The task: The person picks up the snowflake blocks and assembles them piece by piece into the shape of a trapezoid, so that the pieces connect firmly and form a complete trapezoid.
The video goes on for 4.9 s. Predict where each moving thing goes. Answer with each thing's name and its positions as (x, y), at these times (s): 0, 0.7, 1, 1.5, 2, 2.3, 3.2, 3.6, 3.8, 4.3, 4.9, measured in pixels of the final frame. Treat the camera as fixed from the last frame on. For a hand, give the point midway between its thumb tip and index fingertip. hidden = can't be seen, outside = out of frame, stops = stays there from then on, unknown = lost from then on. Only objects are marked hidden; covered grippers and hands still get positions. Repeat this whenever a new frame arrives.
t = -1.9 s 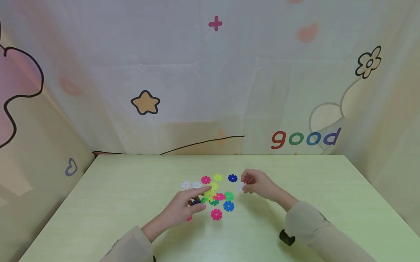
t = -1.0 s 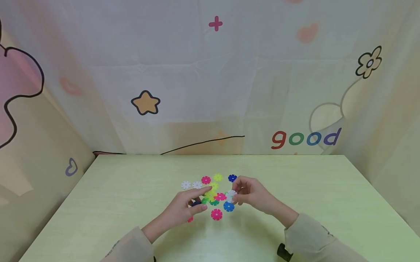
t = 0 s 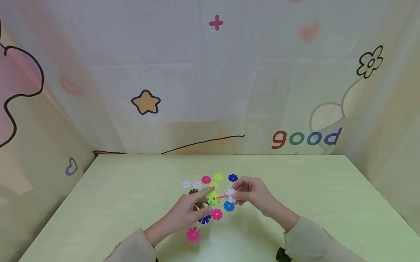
multicolored snowflake block chain: (211, 204) (212, 218) (210, 219) (199, 214) (198, 215) (198, 215) (197, 216) (196, 216) (196, 216) (195, 220) (198, 221)
white snowflake block: (231, 195) (225, 197) (223, 197) (215, 194) (216, 197) (217, 198) (216, 198) (217, 198) (217, 199) (217, 204) (214, 201)
light blue snowflake block: (228, 206) (228, 206) (228, 206) (228, 206) (229, 206) (231, 206) (229, 194) (227, 194) (226, 196) (224, 201) (218, 196)
right hand: (232, 189) (225, 188) (225, 187) (227, 198) (227, 201) (229, 200) (230, 189) (229, 191) (228, 192) (227, 197) (223, 190)

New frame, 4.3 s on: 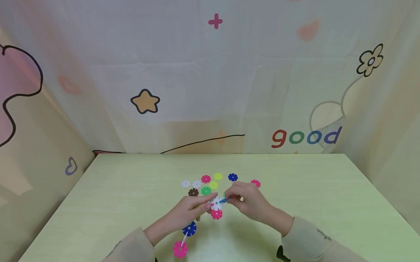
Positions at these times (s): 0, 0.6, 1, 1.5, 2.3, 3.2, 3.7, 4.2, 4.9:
multicolored snowflake block chain: (194, 220) (197, 220) (183, 209) (176, 206) (177, 208) (181, 210) (187, 203) stops
white snowflake block: (217, 204) (214, 200) (197, 189) (192, 187) (193, 190) (197, 194) (202, 195) (204, 197) (207, 197)
light blue snowflake block: (224, 200) (218, 196) (200, 185) (196, 182) (197, 185) (203, 191) (211, 193) (213, 194) (215, 194)
dark green snowflake block: (214, 200) (214, 200) (214, 200) (214, 200) (213, 199) (222, 186) (222, 189) (224, 191) (225, 192)
left hand: (217, 194) (217, 192) (203, 182) (196, 180) (197, 182) (202, 186) (208, 189) (210, 191) (211, 191)
right hand: (227, 196) (223, 190) (223, 184) (214, 193) (214, 195) (224, 181) (224, 184) (225, 184) (226, 187)

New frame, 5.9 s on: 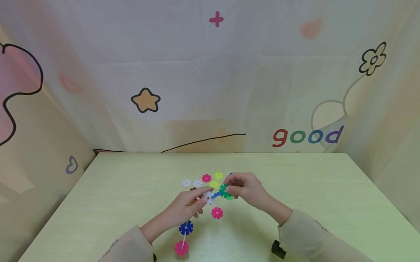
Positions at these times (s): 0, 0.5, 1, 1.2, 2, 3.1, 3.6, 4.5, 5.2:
white snowflake block: (208, 198) (210, 203) (207, 208) (205, 206) (196, 202) (198, 202) (199, 203) (204, 202) (205, 200)
light blue snowflake block: (216, 195) (214, 195) (212, 198) (209, 197) (200, 192) hidden hidden hidden hidden
dark green snowflake block: (224, 191) (221, 189) (217, 192) (215, 189) (205, 186) (205, 186) (207, 185) (209, 181) (207, 180)
light green snowflake block: (230, 196) (230, 196) (230, 196) (230, 196) (230, 196) (232, 196) (229, 186) (219, 189) (214, 189)
left hand: (214, 191) (216, 188) (217, 192) (214, 191) (206, 189) (207, 187) (209, 184) (211, 177) (209, 176)
right hand: (225, 184) (221, 180) (217, 183) (219, 179) (229, 187) (232, 190) (230, 181) (222, 184) (218, 187)

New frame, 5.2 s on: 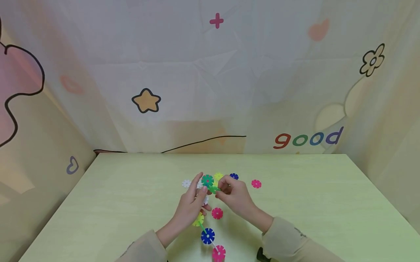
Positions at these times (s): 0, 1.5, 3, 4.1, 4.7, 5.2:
multicolored snowflake block chain: (199, 219) (211, 222) (212, 228) (222, 218) (213, 222) (204, 226)
white snowflake block: (205, 201) (209, 202) (209, 208) (214, 208) (205, 210) (194, 213)
light blue snowflake block: hidden hidden (208, 201) hidden hidden (191, 208)
dark green snowflake block: (207, 180) (205, 185) (205, 189) (201, 193) (194, 195) (186, 196)
light green snowflake block: (214, 188) (213, 189) (213, 193) (209, 194) (203, 196) (195, 200)
left hand: (209, 176) (210, 180) (210, 185) (213, 189) (206, 190) (199, 191)
right hand: (218, 187) (216, 187) (215, 192) (213, 191) (220, 194) (218, 204)

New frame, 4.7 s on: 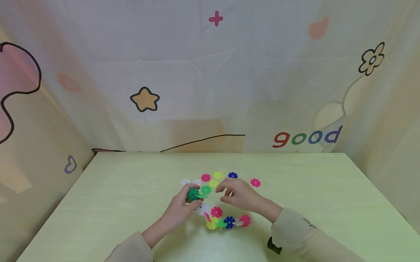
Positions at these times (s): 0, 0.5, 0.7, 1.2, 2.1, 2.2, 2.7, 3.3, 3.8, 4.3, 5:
multicolored snowflake block chain: (212, 221) (203, 225) (202, 226) (204, 226) (211, 217) (212, 217) (215, 215) (218, 217) (221, 222) stops
white snowflake block: (204, 210) (193, 213) (192, 213) (194, 212) (201, 207) (201, 207) (206, 208) (210, 210) (212, 214) (216, 215) (212, 216)
light blue snowflake block: hidden (190, 208) (190, 209) (191, 208) (198, 204) (199, 204) (203, 206) (206, 209) (207, 213) hidden hidden
dark green snowflake block: (193, 194) (185, 195) (185, 195) (186, 195) (189, 194) (190, 194) (195, 196) (198, 199) (200, 203) (199, 207) (197, 205)
light green snowflake block: (202, 196) (194, 199) (194, 200) (195, 199) (199, 194) (200, 194) (205, 197) (207, 200) (209, 205) stops
pink snowflake block: (217, 212) (217, 212) (216, 212) (218, 212) (219, 194) (219, 194) (216, 197) (218, 200) (219, 204) (217, 203) (216, 201)
left hand: (205, 190) (198, 191) (198, 192) (199, 191) (202, 189) (203, 189) (207, 192) (210, 195) (214, 199) stops
right hand: (220, 193) (217, 203) (216, 205) (218, 206) (222, 190) (221, 189) (219, 190) (219, 194) (221, 198) (218, 196) (239, 180)

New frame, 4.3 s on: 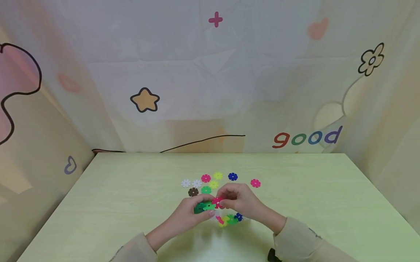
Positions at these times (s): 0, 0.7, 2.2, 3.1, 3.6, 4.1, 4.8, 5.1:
multicolored snowflake block chain: (222, 219) (221, 220) (219, 216) (218, 213) (221, 211) (222, 208) stops
white snowflake block: (216, 215) (212, 216) (210, 210) (208, 208) (212, 206) hidden hidden hidden
dark green snowflake block: (199, 207) (197, 206) (197, 199) (197, 195) (200, 193) (202, 195) (205, 199) (204, 199)
light green snowflake block: (209, 206) (207, 204) (206, 199) (206, 196) (209, 193) (211, 195) (214, 200) (214, 200)
pink snowflake block: (217, 203) (216, 202) (216, 196) (215, 195) (219, 192) (221, 194) stops
pink snowflake block: (255, 183) (255, 183) (256, 183) (248, 181) (233, 190) (232, 192) stops
left hand: (219, 200) (216, 200) (216, 194) (214, 192) (218, 191) (220, 193) (223, 196) (222, 196)
right hand: (219, 197) (239, 181) (254, 179) (246, 176) (233, 185) stops

